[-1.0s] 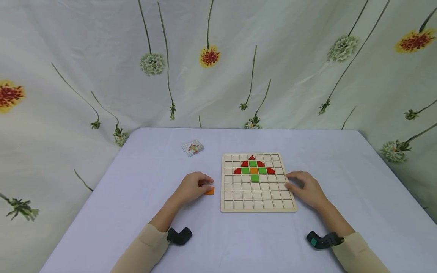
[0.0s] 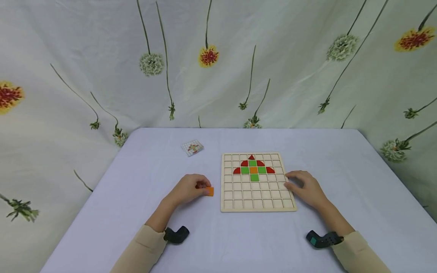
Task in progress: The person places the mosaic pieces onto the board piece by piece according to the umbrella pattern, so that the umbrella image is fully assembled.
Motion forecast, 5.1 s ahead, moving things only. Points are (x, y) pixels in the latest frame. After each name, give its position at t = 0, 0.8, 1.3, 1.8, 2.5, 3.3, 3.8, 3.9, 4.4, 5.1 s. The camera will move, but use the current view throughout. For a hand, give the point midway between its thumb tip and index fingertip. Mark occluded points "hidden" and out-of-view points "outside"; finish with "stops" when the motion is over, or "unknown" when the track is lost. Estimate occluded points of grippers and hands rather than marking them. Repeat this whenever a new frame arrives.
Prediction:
orange square mosaic tile: (210, 191) (224, 179) (238, 180) (247, 180) (255, 184) stops
left hand: (201, 189) (215, 177) (230, 178) (240, 177) (248, 180) (247, 183) (231, 182) (226, 181) (208, 180) (194, 181)

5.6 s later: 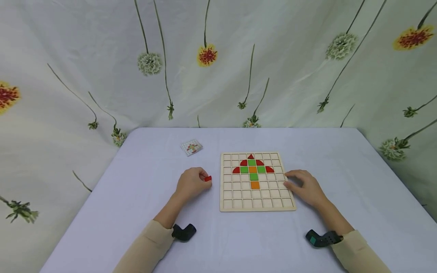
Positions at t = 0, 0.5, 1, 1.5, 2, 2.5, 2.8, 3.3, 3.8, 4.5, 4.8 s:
red quarter-circle mosaic tile: (208, 179) (225, 181) (240, 186) (252, 191) (256, 192) stops
left hand: (200, 181) (217, 184) (233, 188) (244, 192) (248, 194) (249, 194) (248, 194) (247, 194) (229, 187) (197, 183) (189, 185)

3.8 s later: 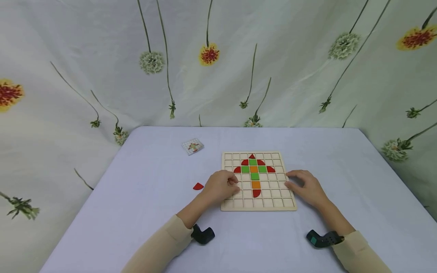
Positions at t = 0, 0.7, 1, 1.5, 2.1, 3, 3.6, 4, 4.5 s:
red quarter-circle mosaic tile: (198, 187) (198, 187) (198, 187) (200, 186) (209, 186) (236, 190) (246, 192) stops
left hand: (230, 187) (199, 182) (190, 184) (192, 186) (203, 187) (231, 191) (240, 192) stops

